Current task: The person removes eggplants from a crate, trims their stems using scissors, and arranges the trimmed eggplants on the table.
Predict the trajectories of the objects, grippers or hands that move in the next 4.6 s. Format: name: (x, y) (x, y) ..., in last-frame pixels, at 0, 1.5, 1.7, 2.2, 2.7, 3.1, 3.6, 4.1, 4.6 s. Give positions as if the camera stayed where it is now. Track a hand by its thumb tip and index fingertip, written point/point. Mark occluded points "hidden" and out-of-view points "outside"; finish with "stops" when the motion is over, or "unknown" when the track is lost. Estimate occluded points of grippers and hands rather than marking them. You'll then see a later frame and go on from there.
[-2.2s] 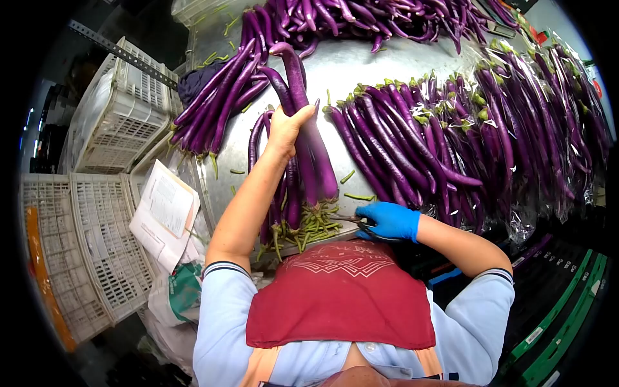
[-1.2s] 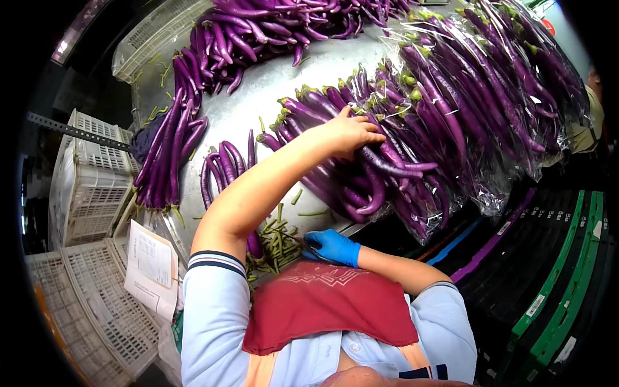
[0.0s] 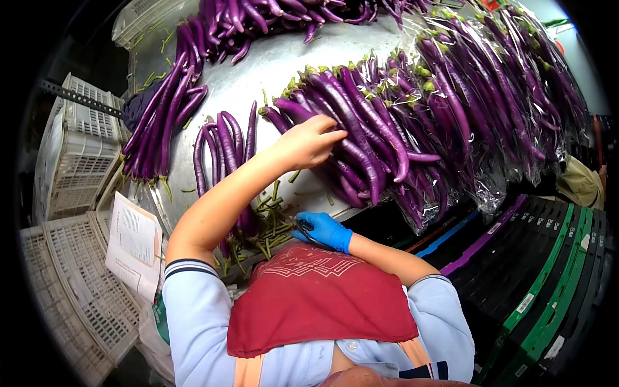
black scissors: (299, 226) (291, 184) (273, 203) (277, 211) (286, 202) (240, 190) (225, 189) (161, 218) (232, 198)
single purple eggplant: hidden (149, 363) outside hidden hidden hidden hidden hidden hidden
bunch of thick purple eggplants: (222, 160) (222, 160) (222, 160) (236, 173) (234, 177) (227, 182) (221, 184) (178, 184) (210, 209)
left hand: (327, 146)/(346, 133) (145, 372)/(144, 364) outside (198, 222)/(189, 206) (223, 199)/(210, 193) (222, 196)/(210, 179) (214, 189)/(205, 175) (169, 212)/(180, 194) (180, 222)/(195, 201)
right hand: (294, 235)/(299, 224) (294, 192)/(291, 187) (271, 210)/(273, 212) (272, 224)/(271, 217) (279, 217)/(279, 208) (227, 195)/(229, 183) (217, 198)/(220, 179) (173, 227)/(159, 206) (231, 216)/(221, 193)

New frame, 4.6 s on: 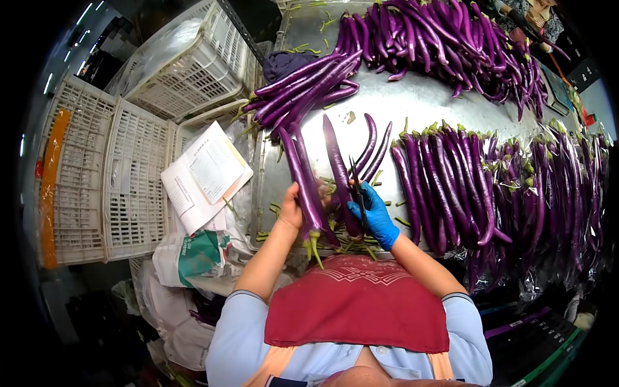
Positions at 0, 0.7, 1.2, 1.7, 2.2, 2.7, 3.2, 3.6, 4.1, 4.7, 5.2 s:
black scissors: (359, 192) (322, 188) (329, 187) (342, 191) (367, 181) (387, 224) (379, 227) (383, 229) (371, 229) (362, 234) (374, 235)
bunch of thick purple eggplants: (309, 189) (319, 160) (313, 142) (304, 157) (298, 155) (300, 153) (321, 153) (322, 148) (321, 149) (327, 144) (324, 148)
single long purple eggplant: (302, 160) (344, 109) stops
left hand: (296, 184)/(317, 175) (319, 180)/(327, 168) (311, 180)/(331, 157) (296, 177)/(335, 157) (288, 167)/(312, 140) (293, 150)/(315, 142) (322, 155)/(337, 151) (319, 147)/(335, 146) (319, 148)/(335, 145) (332, 147)/(345, 142) (324, 147)/(336, 133)
right hand: (349, 205)/(350, 182) (334, 203)/(326, 176) (336, 204)/(330, 175) (334, 200)/(333, 174) (361, 202)/(357, 175) (382, 238)/(377, 219) (380, 238)/(377, 222) (384, 246)/(384, 225) (371, 242)/(374, 230) (358, 241)/(361, 232) (371, 241)/(374, 230)

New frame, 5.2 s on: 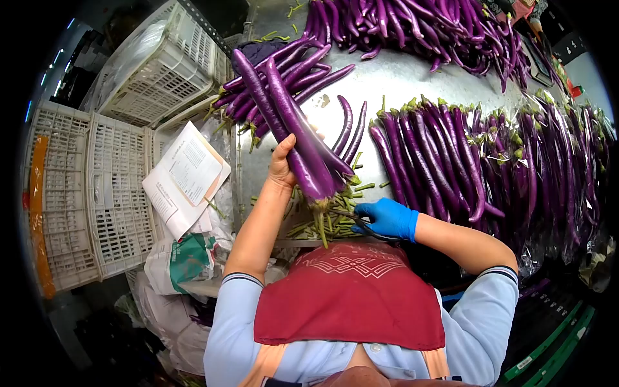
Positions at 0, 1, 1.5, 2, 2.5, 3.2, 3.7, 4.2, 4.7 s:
black scissors: (358, 221) (361, 230) (372, 219) (373, 205) (391, 208) (383, 199) (358, 224) (345, 211) (358, 223)
bunch of thick purple eggplants: (298, 135) (338, 100) (448, 166) (453, 168) (433, 165) stops
pair of slender purple eggplants: (351, 135) (351, 135) (351, 135) (351, 135) (351, 135) (312, 136) (292, 134) (293, 135) (277, 132)
left hand: (294, 135)/(307, 119) (351, 135)/(346, 104) (437, 162)/(473, 159) (470, 164)/(488, 163) (346, 111)/(344, 98) (306, 133)/(323, 124) (278, 138)/(306, 114) (283, 145)/(309, 113) (269, 138)/(290, 109)
right hand: (355, 228)/(358, 216) (357, 241)/(358, 230) (369, 227)/(374, 216) (373, 214)/(375, 206) (387, 209)/(386, 203) (379, 212)/(376, 205) (350, 237)/(350, 219) (344, 222)/(350, 207) (351, 234)/(350, 218)

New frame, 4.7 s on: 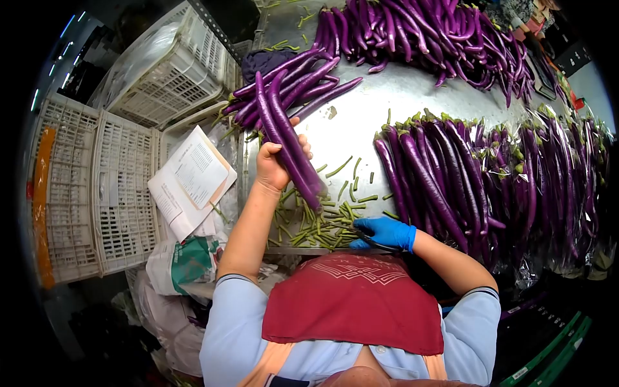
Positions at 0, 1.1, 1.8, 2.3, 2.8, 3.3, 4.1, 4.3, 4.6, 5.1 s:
black scissors: (360, 233) (325, 223) (324, 228) (324, 228) (324, 228) (324, 228) (324, 228) (324, 228) (324, 228) hidden
pair of slender purple eggplants: (286, 143) (272, 149) (301, 153) (330, 157) (302, 138) (260, 123) (265, 82) (269, 93) (369, 120) (404, 182)
left hand: (278, 148)/(299, 120) (283, 157)/(280, 138) (311, 167)/(315, 146) (335, 169)/(343, 150) (302, 159)/(313, 133) (260, 132)/(268, 109) (260, 104)/(258, 87) (266, 104)/(270, 94) (364, 115)/(371, 112) (404, 175)/(399, 157)
right hand: (353, 244)/(353, 228) (327, 228)/(328, 219) (325, 198)/(317, 200) (342, 199)/(335, 205) (317, 194)/(308, 193) (339, 209)/(330, 202) (351, 210)/(344, 208) (359, 210)/(352, 206) (367, 217)/(360, 209) (491, 171)/(489, 169)

